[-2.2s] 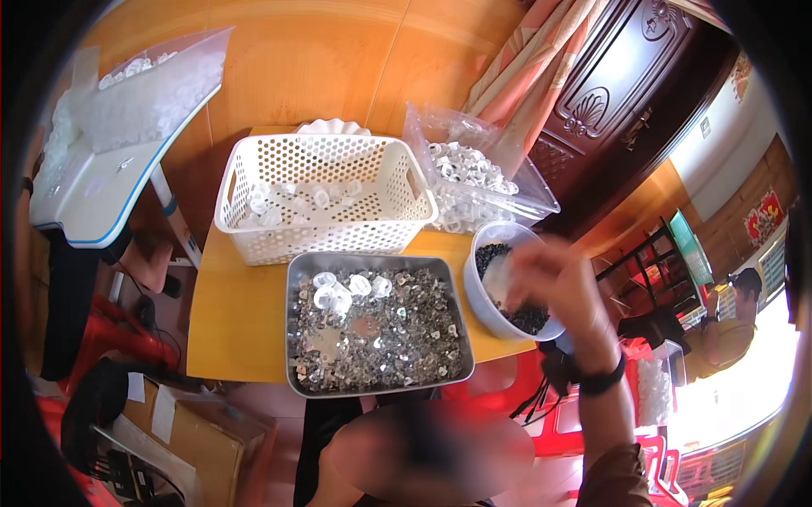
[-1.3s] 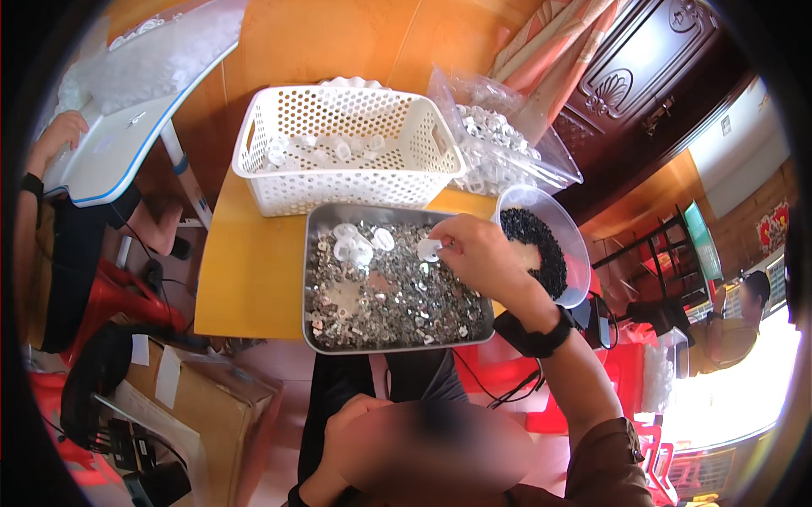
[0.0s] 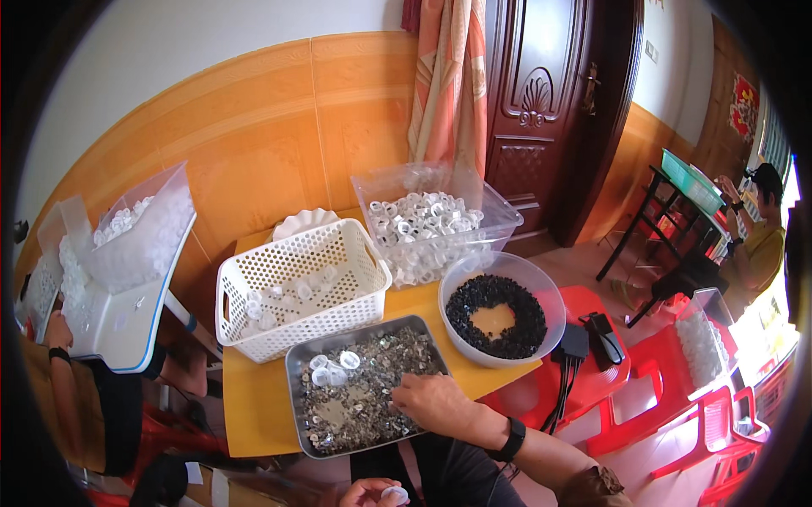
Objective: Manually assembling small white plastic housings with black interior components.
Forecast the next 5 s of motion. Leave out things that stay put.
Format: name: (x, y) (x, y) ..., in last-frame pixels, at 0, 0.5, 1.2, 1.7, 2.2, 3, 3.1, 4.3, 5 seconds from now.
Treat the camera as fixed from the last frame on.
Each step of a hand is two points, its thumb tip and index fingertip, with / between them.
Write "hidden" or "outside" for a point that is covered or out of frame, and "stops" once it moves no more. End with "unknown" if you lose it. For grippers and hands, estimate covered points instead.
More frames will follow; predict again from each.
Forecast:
round white plastic housing: (395, 496) (394, 495) (397, 489) (419, 496) (426, 502) outside outside outside outside
small metal contact clip: hidden hidden (415, 432) (433, 499) (428, 501) hidden hidden hidden outside
left hand: (398, 493)/(393, 485) (402, 495)/(400, 479) (400, 499)/(390, 472) outside/(411, 480) outside/(426, 486) outside/(444, 500) outside/(444, 501) outside/(457, 501) (441, 503)/(456, 500)
right hand: (407, 403)/(405, 402) (403, 403)/(404, 403) (418, 429)/(416, 427) (440, 496)/(435, 490) (436, 503)/(433, 495) outside/(451, 505) outside/(452, 506) outside (465, 506)/(465, 501)

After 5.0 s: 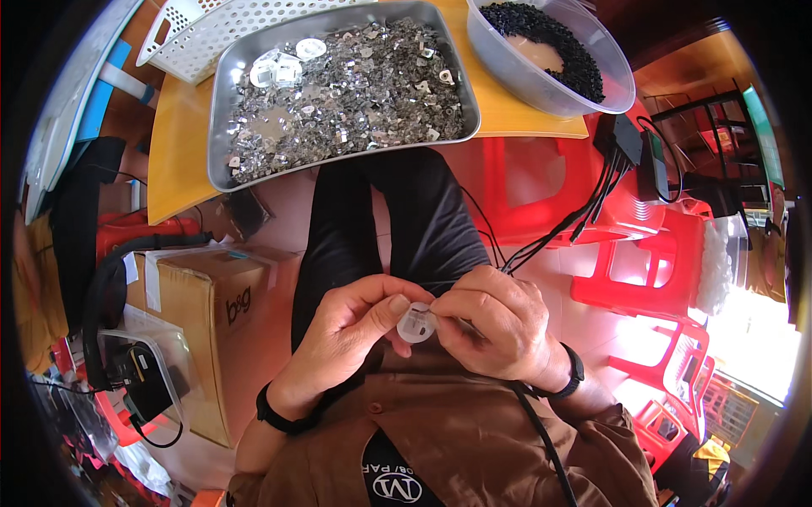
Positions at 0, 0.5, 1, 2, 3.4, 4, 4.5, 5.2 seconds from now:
round white plastic housing: (415, 323) (421, 316) (419, 309) (411, 310) (392, 284) (359, 291) (378, 283) (408, 293)
left hand: (405, 297)/(430, 297) (415, 308)/(430, 294) (413, 322)/(428, 282) (410, 315)/(422, 286) (393, 283)/(395, 263) (360, 285)/(357, 274) (371, 284)/(376, 259) (396, 273)/(412, 270)
right hand: (441, 313)/(444, 305) (441, 314)/(444, 309) (443, 307)/(442, 304) (434, 310)/(442, 304) (507, 244)/(516, 229) (566, 78)/(560, 73) (556, 71)/(553, 66) (437, 279)/(445, 263)

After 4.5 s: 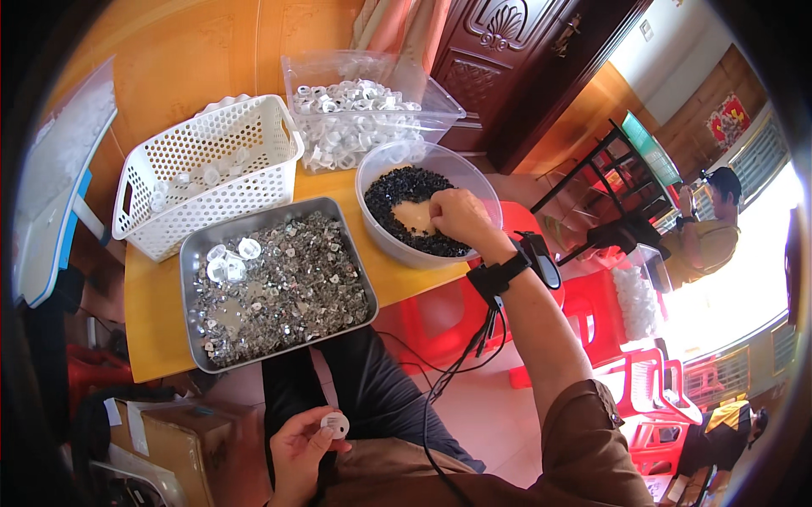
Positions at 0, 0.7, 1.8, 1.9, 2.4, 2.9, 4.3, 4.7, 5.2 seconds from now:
round white plastic housing: (334, 426) (357, 429) (329, 443) (326, 444) (326, 446) (331, 438) (329, 440) stops
small black plastic component: hidden (367, 420) (353, 425) (352, 426) (354, 431) stops
left hand: (329, 427)/(328, 409) (345, 417)/(356, 413) (345, 426)/(342, 420) (346, 427)/(341, 421) (345, 429)/(342, 424) (353, 430)/(353, 421) (353, 430)/(357, 426) (353, 429)/(357, 427) (356, 433)/(351, 431)
right hand: (438, 220)/(435, 216) (373, 416)/(375, 405) (361, 429)/(357, 417) (361, 427)/(356, 417) (362, 431)/(357, 423) (364, 425)/(361, 416) (363, 430)/(361, 420) (365, 430)/(364, 420) (372, 430)/(363, 420)

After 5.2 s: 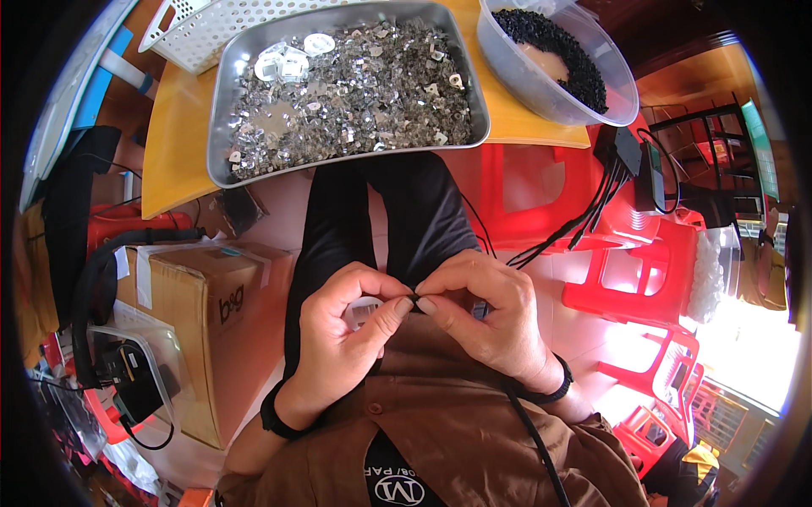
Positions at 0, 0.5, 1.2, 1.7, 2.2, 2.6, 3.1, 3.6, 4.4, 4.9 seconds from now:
round white plastic housing: (363, 311) (379, 295) (375, 288) (390, 281) (395, 286) (400, 287) stops
small black plastic component: (415, 299) (428, 290) (400, 290) (399, 279) (398, 279) (408, 277) (404, 284) (398, 280) (402, 291) (401, 299)
left hand: (410, 304)/(404, 300) (416, 306)/(416, 281) (403, 304)/(393, 250) (401, 301)/(394, 241) (402, 307)/(394, 258) (406, 313)/(397, 266) (407, 316)/(399, 273) (405, 313)/(397, 271) (391, 297)/(391, 274) (392, 306)/(380, 290)
right hand: (431, 304)/(426, 288) (437, 293)/(438, 283) (415, 293)/(411, 280) (412, 284)/(411, 274) (412, 281)/(412, 269) (424, 282)/(424, 270) (424, 284)/(422, 277) (418, 281)/(414, 272) (414, 295)/(415, 277) (418, 297)/(424, 280)

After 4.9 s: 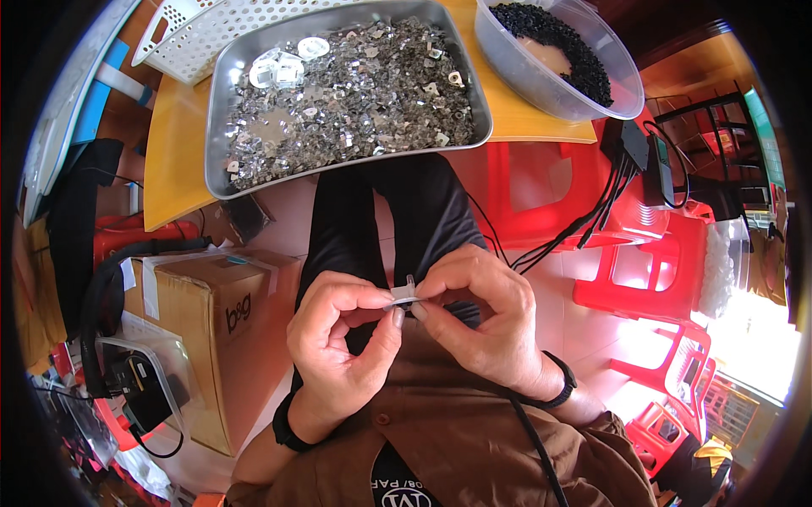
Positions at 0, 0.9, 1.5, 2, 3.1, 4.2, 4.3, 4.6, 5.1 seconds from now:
left hand: (396, 313)/(383, 297) (387, 304)/(375, 296) (392, 305)/(380, 282) (382, 310)/(383, 292) (389, 308)/(386, 293) (391, 315)/(383, 300) (391, 314)/(384, 298) (390, 316)/(380, 301) (392, 327)/(382, 317)
right hand: (422, 303)/(428, 286) (407, 299)/(417, 288) (411, 310)/(411, 289) (411, 315)/(414, 297) (412, 299)/(417, 281) (412, 303)/(424, 288) (412, 300)/(424, 284) (410, 309)/(420, 291) (410, 322)/(424, 304)

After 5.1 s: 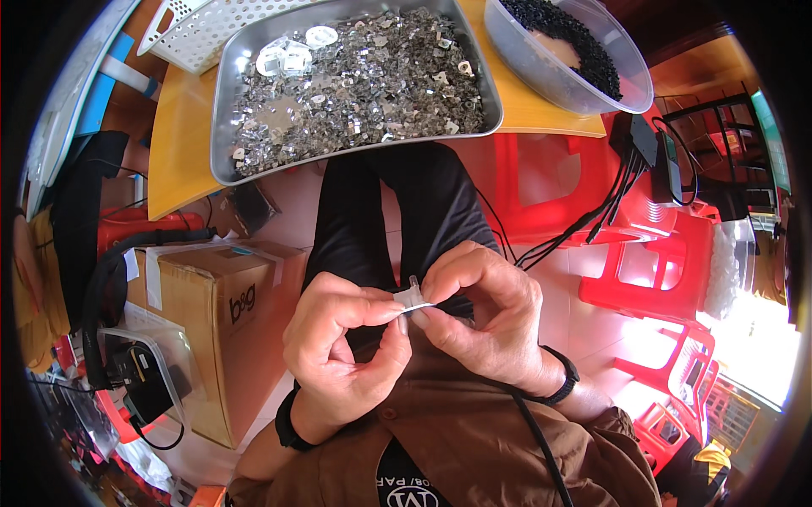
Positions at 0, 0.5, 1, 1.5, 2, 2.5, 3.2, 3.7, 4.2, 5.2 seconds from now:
round white plastic housing: (412, 300) (413, 293) (417, 288) (409, 280) (405, 276) (405, 273) (404, 296) (432, 348) (433, 408) (417, 193)
left hand: (399, 317)/(390, 306) (398, 309)/(389, 298) (414, 314)/(395, 275) (404, 302)/(397, 268) (399, 298)/(396, 267) (402, 293)/(398, 258) (395, 303)/(389, 282) (421, 352)/(415, 348) (411, 399)/(411, 418) (323, 293)/(316, 264)
right hand: (418, 312)/(433, 294) (417, 300)/(435, 288) (426, 288)/(437, 272) (418, 282)/(422, 254) (410, 281)/(418, 255) (413, 272)/(420, 249) (424, 303)/(424, 292) (440, 354)/(457, 366) (440, 410)/(455, 423) (439, 194)/(443, 175)

